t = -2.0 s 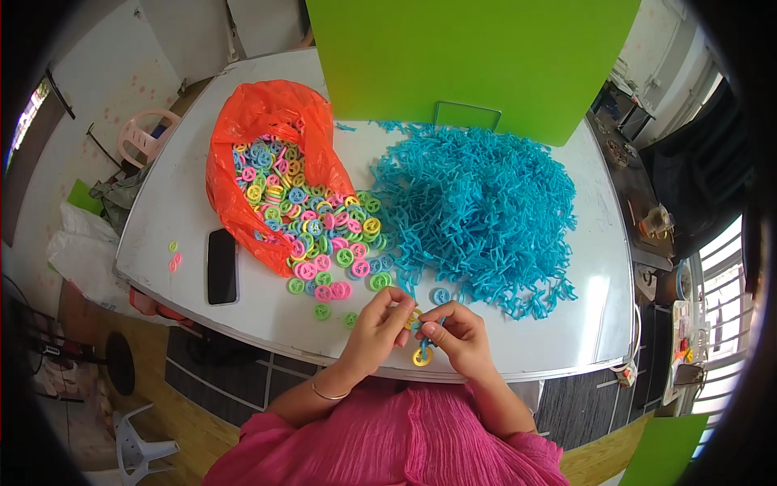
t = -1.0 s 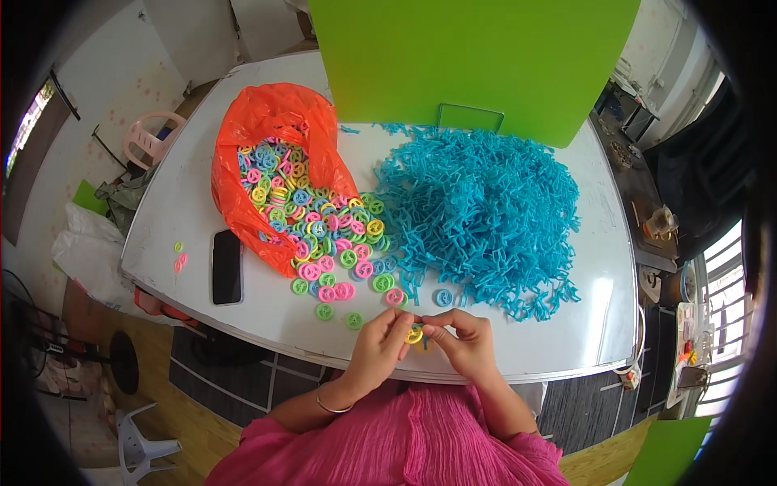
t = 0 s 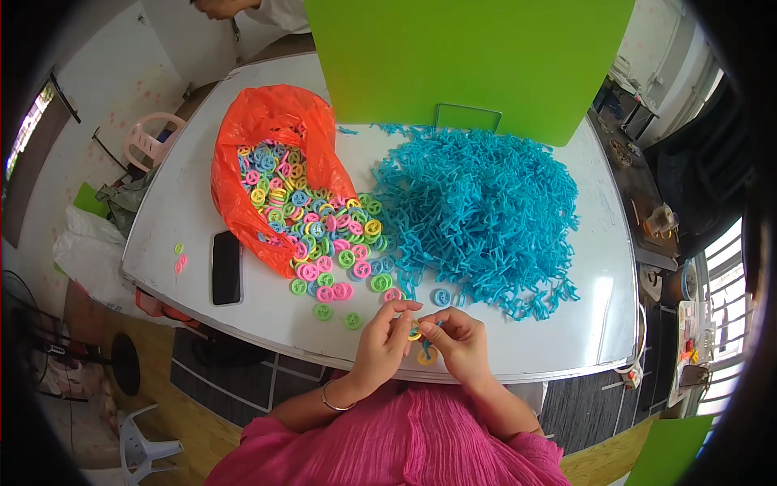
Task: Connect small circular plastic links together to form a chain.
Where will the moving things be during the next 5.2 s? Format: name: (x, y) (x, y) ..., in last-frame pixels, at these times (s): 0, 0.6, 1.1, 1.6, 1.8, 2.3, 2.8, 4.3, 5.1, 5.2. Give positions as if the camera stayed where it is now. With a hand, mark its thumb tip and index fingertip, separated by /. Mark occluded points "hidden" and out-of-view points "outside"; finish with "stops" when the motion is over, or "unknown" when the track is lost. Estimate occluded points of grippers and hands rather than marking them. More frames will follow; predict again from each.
blue plastic link with yellow wheel: (426, 350) (419, 344) (418, 348) (420, 346) (417, 347) (479, 341) (507, 393) hidden hidden hidden
yellow plastic wheel: (414, 332) (406, 329) (408, 333) (407, 331) (407, 327) (456, 322) (493, 380) hidden hidden hidden
blue plastic link: hidden hidden hidden hidden hidden hidden hidden (427, 295) (441, 302) (441, 305)
left hand: (411, 317)/(419, 314) (400, 312)/(412, 310) (402, 320)/(420, 316) (401, 317)/(419, 312) (396, 313)/(418, 308) (356, 290)/(365, 276) (352, 289)/(352, 275) (396, 302)/(402, 281) (391, 302)/(410, 291) (390, 302)/(408, 291)
right hand: (424, 326)/(421, 323) (418, 331)/(418, 322) (419, 329)/(417, 326) (416, 328)/(416, 321) (422, 320)/(416, 315) (472, 320)/(454, 318) (508, 373)/(502, 367) (445, 306)/(446, 287) (443, 308)/(451, 280) (442, 308)/(448, 280)

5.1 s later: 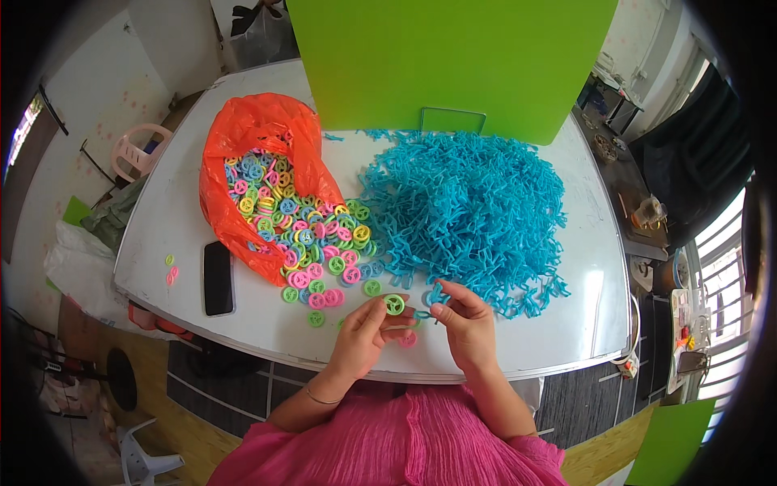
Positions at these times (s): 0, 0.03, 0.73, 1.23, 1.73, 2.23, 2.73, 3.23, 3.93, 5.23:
green plastic wheel: (395, 304) (393, 305) (401, 319) (403, 320) (403, 324) (400, 325) (387, 313) (450, 338) (438, 343) (435, 345)
blue plastic link: (432, 304) (432, 306) (414, 332) (413, 328) (412, 331) (408, 331) (391, 337) (456, 322) (433, 333) (426, 331)
green plastic wheel: (411, 319) (411, 319) (411, 319) (411, 319) (411, 319) (411, 319) (411, 319) (413, 318) (426, 330) (417, 329)
left hand: (382, 306)/(401, 294) (382, 306)/(399, 294) (390, 314)/(393, 310) (396, 318)/(395, 319) (395, 316)/(393, 319) (389, 318)/(389, 318) (377, 298)/(387, 308) (415, 321)/(411, 303) (420, 319)/(418, 327) (407, 321)/(403, 330)
right hand: (435, 309)/(441, 281) (434, 310)/(438, 282) (415, 327)/(409, 323) (414, 328)/(409, 324) (402, 337)/(406, 326) (400, 340)/(409, 332) (430, 333)/(422, 314) (464, 319)/(457, 314) (442, 330)/(437, 323) (426, 320)/(423, 317)

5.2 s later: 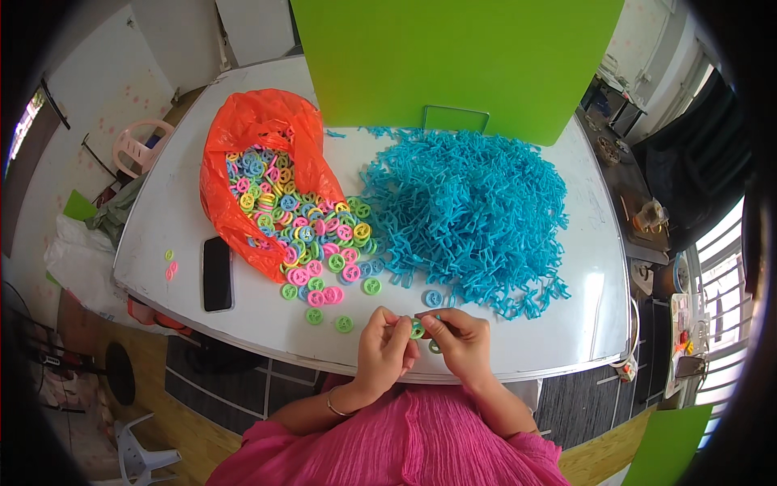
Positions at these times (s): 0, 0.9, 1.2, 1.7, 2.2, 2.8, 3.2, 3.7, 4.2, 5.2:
pink plastic wheel: (333, 295) (333, 295) (333, 295) (340, 289) (422, 253) (440, 268) (436, 276) (441, 291) stops
blue plastic link: hidden hidden hidden hidden (489, 245) (446, 293) (445, 305) (431, 320) (433, 323) (433, 312)
green plastic wheel: (313, 316) (313, 316) (328, 312) hidden hidden (335, 308) stops
left hand: (406, 321)/(403, 330) (327, 328)/(313, 302) (343, 319)/(332, 295) (345, 302)/(332, 285) (421, 272)/(417, 246) (424, 275)/(439, 260) (428, 279)/(428, 286) (430, 286)/(424, 297) (437, 289)/(425, 302) (431, 290)/(432, 298)
right hand: (426, 320)/(422, 317) (521, 392)/(517, 376) (519, 404)/(519, 380) (497, 306)/(497, 293) (487, 259)/(490, 246) (451, 304)/(462, 291) (450, 296)/(451, 282) (442, 310)/(442, 300) (439, 312)/(437, 304) (434, 313)/(436, 299)

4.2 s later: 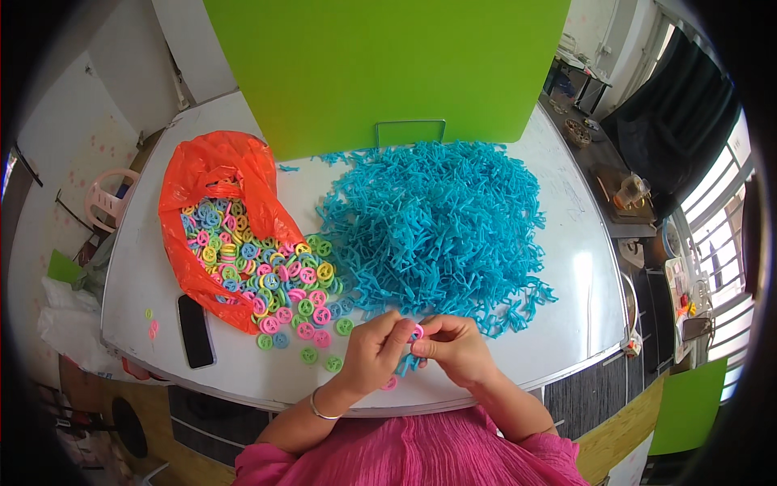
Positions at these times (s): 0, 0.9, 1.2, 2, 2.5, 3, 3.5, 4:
pink plastic wheel: (415, 332) (413, 334) (410, 335) (413, 335) (431, 338) (415, 353) (407, 361) hidden
blue plastic link: (410, 358) (409, 348) (413, 342) (400, 364) (441, 321) (423, 331) (419, 339) (421, 339)
left hand: (409, 324)/(399, 338) (404, 326)/(406, 333) (401, 328)/(401, 332) (400, 321)/(408, 333) (321, 321)/(313, 302) (391, 328)/(396, 319) (393, 331)/(398, 324) (396, 337)/(399, 330)
right hand: (415, 346)/(413, 338) (409, 348)/(410, 333) (407, 346)/(407, 331) (426, 363)/(416, 359) (450, 311)/(441, 311) (421, 342)/(420, 329) (410, 350)/(409, 329) (414, 348)/(415, 326)

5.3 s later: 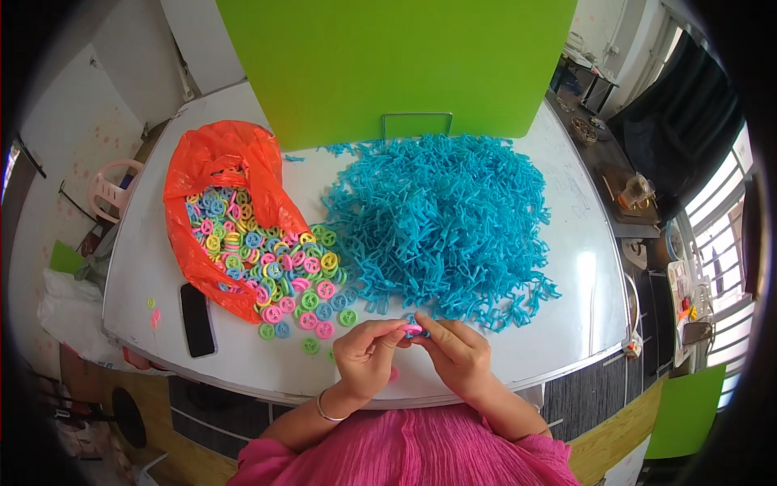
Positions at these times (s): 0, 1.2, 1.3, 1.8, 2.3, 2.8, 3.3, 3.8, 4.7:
green plastic wheel: (347, 318) (347, 318) (347, 318) (347, 318) (347, 318) (348, 321) (357, 315) (393, 318) (394, 333)
blue plastic link: hidden hidden hidden hidden hidden hidden hidden (425, 317) (412, 329)
left hand: (399, 331)/(403, 323) (404, 332)/(407, 323) (404, 332)/(407, 323) (396, 318)/(405, 305) (323, 321)/(317, 306) (353, 332)/(344, 314) (360, 324)/(359, 309) (378, 313)/(399, 309) (385, 330)/(393, 319)
right hand: (418, 339)/(420, 314) (419, 338)/(425, 314) (419, 339)/(423, 314) (423, 337)/(426, 312) (526, 415)/(519, 401) (450, 367)/(440, 351) (433, 294)/(427, 281) (423, 327)/(430, 300) (403, 342)/(399, 336)

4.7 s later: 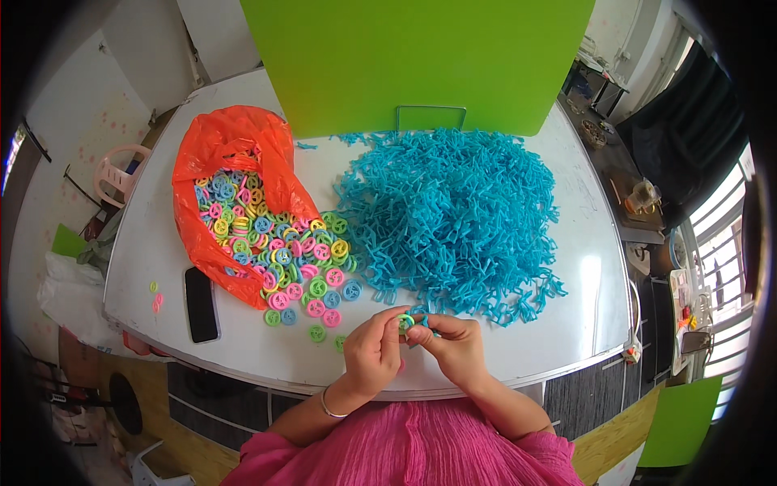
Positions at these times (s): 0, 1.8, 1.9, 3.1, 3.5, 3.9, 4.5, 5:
green plastic wheel: (404, 322) (436, 362) (437, 360) (431, 332) (409, 341) hidden hidden hidden
blue plastic link: (421, 320) (443, 341) (443, 338) (448, 317) (419, 334) (424, 339) (414, 334) (410, 336)
green plastic wheel: (317, 333) hidden hidden (318, 333) (391, 337) (407, 334) stops
left hand: (395, 319)/(404, 308) (327, 309)/(320, 295) (330, 308)/(323, 294) (318, 339)/(307, 324) (387, 340)/(386, 328) (405, 335)/(403, 334) (404, 329)/(403, 337) (401, 320)/(402, 334)
right hand: (412, 332)/(408, 327) (449, 329)/(438, 331) (448, 326)/(438, 329) (463, 305)/(450, 309) (422, 341)/(421, 331) stops

